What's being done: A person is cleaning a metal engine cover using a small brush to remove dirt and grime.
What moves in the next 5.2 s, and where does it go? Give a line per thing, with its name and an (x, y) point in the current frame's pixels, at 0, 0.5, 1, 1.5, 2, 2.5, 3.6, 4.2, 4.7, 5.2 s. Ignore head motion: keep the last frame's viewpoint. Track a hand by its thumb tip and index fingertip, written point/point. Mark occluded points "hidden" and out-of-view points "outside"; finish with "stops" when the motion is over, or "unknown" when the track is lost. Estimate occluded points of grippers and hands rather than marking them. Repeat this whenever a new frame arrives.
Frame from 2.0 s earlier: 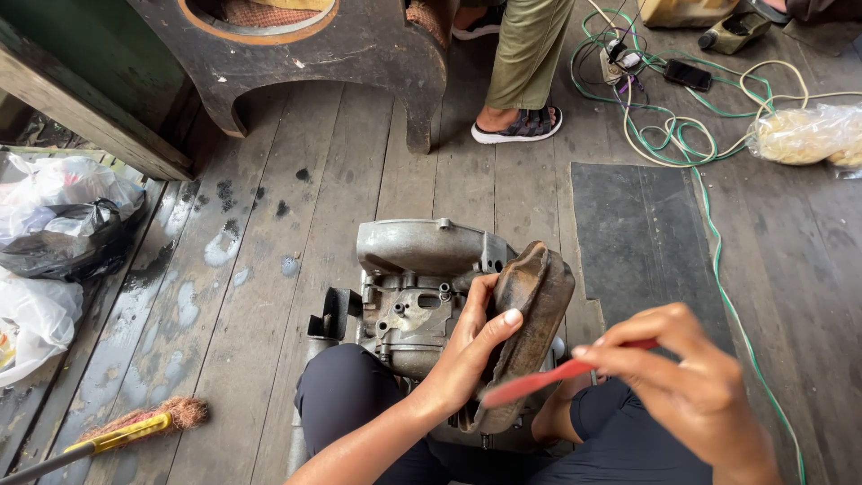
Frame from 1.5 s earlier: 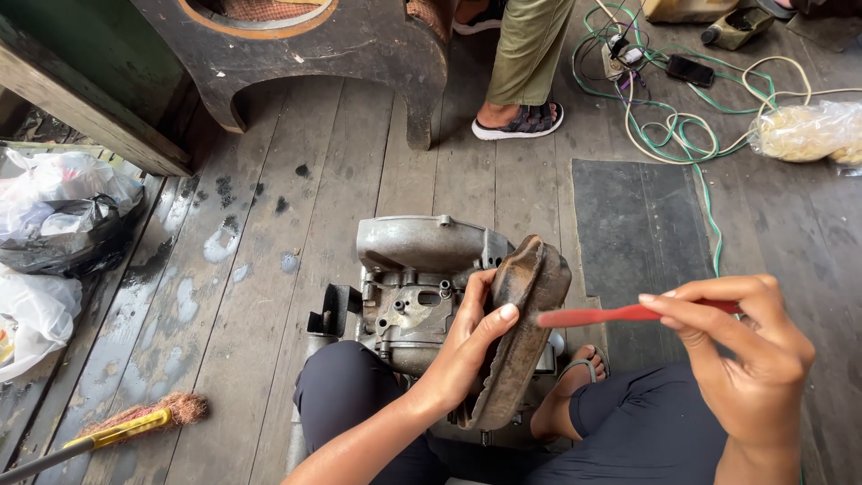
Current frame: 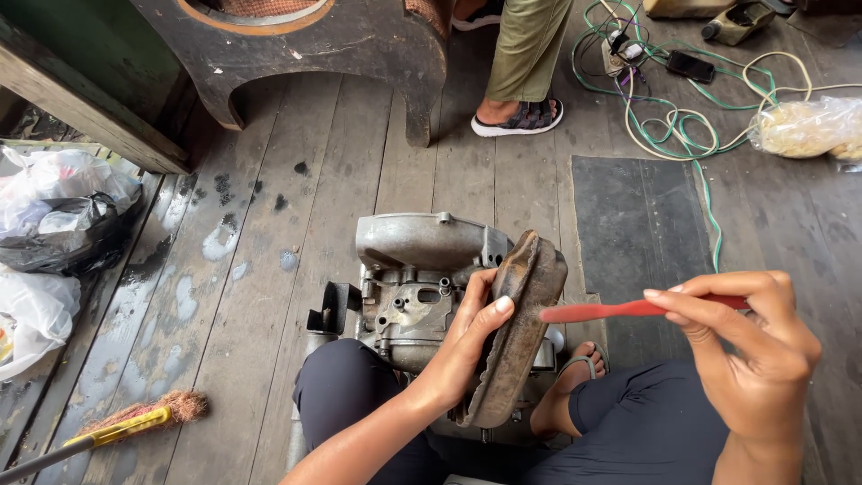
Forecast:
red toothbrush: (640, 309) (581, 355) (588, 349) (634, 310) (579, 358) (576, 363) (569, 371) (581, 359) (597, 345) (622, 325)
right hand: (651, 317)/(646, 303) (618, 352)/(602, 335) (623, 343)/(612, 330) (647, 317)/(639, 306) (614, 359)/(599, 342) (612, 355)/(600, 344) (608, 362)/(595, 346) (615, 357)/(602, 341) (630, 339)/(621, 332) (636, 328)/(631, 320)

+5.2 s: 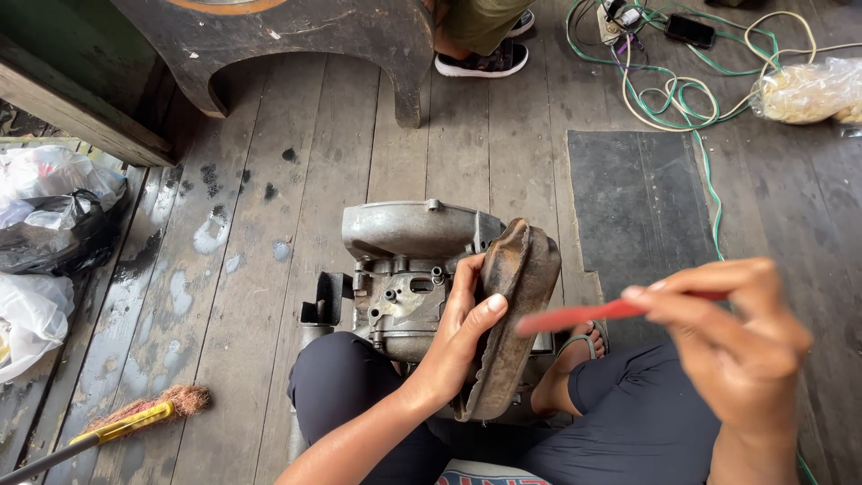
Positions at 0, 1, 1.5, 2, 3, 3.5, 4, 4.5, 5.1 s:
red toothbrush: (620, 309) (618, 315) (629, 304) (589, 341) (622, 306) (627, 308) (577, 357) (592, 341) (616, 319)
right hand: (634, 311)/(629, 304) (642, 312)/(635, 303) (642, 307)/(639, 302) (622, 335)/(611, 322) (644, 304)/(638, 294) (640, 309)/(635, 303) (613, 347)/(603, 337) (623, 328)/(615, 323) (633, 318)/(630, 310)

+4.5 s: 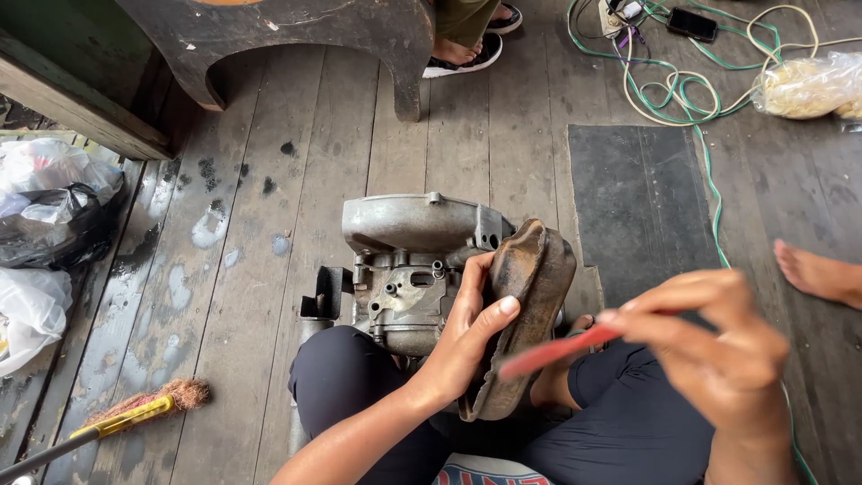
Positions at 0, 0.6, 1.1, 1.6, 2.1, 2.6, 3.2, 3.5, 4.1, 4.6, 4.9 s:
red toothbrush: (594, 337) (619, 316) (572, 359) (613, 324) (636, 303) (579, 352) (610, 324) (566, 365) (649, 287) (605, 317) (650, 286)
right hand: (626, 324)/(618, 320) (636, 314)/(634, 306) (610, 345)/(598, 334) (636, 314)/(632, 308) (647, 305)/(644, 298) (611, 345)/(602, 334) (634, 314)/(632, 309) (604, 350)/(593, 340) (656, 293)/(656, 284) (626, 320)/(620, 310) (655, 292)/(656, 282)

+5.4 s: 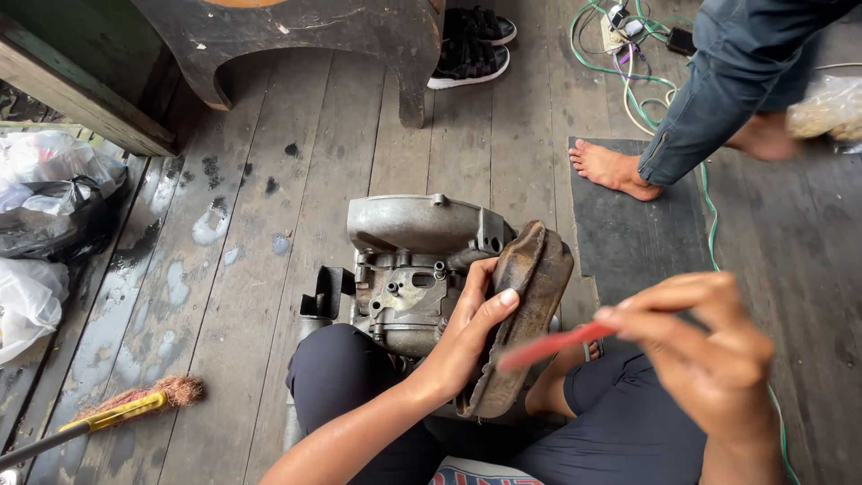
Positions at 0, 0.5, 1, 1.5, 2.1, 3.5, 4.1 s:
red toothbrush: (591, 331) (577, 346) (640, 293) (578, 349) (619, 305) (615, 315) (568, 359)
right hand: (618, 330)/(607, 315) (609, 335)/(600, 326) (650, 301)/(645, 291) (610, 338)/(603, 328) (634, 308)/(631, 299) (638, 314)/(633, 300) (604, 349)/(591, 337)

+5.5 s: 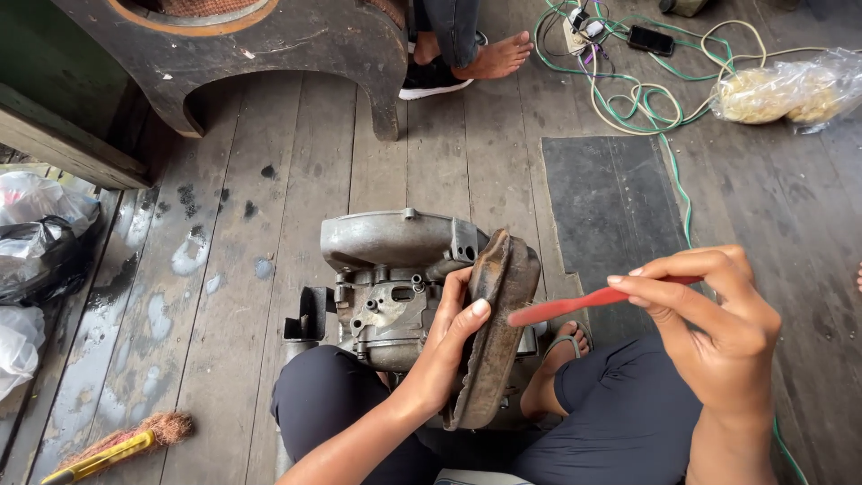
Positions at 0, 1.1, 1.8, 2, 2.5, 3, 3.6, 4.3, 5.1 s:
red toothbrush: (603, 296) (598, 303) (569, 331) (558, 338) (548, 356) (605, 296) (542, 362) (530, 375) (556, 352)
right hand: (613, 302)/(609, 291) (612, 307)/(605, 295) (600, 323)/(587, 314) (587, 339)/(573, 326) (582, 344)/(570, 334) (616, 300)/(608, 289) (575, 351)/(562, 335) (566, 360)/(551, 346) (585, 340)/(579, 333)

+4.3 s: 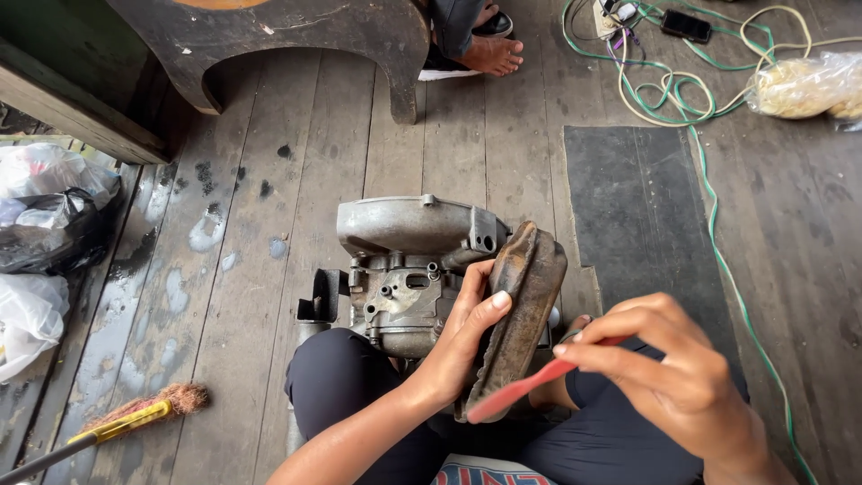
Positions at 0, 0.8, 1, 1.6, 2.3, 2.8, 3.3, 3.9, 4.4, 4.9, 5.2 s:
red toothbrush: (550, 372) (578, 350) (591, 335) (608, 318) (584, 336) (629, 297) (551, 368) (617, 302) (551, 366) (623, 279) (596, 303)
left hand: (501, 298)/(518, 270) (500, 299)/(523, 263) (498, 300)/(518, 266) (499, 299)/(518, 266) (496, 298)/(516, 262) (496, 298)/(515, 269) (490, 295)/(510, 264) (494, 296)/(516, 262) (483, 280)/(534, 286) (478, 281)/(515, 272) (487, 282)/(517, 274)
right hand: (588, 359)/(573, 344) (609, 339)/(604, 332) (611, 333)/(604, 321) (626, 314)/(621, 303) (613, 328)/(603, 319) (636, 302)/(633, 292) (590, 356)/(574, 343) (627, 305)/(625, 298) (588, 349)/(576, 336) (628, 287)/(627, 281) (615, 310)/(606, 295)

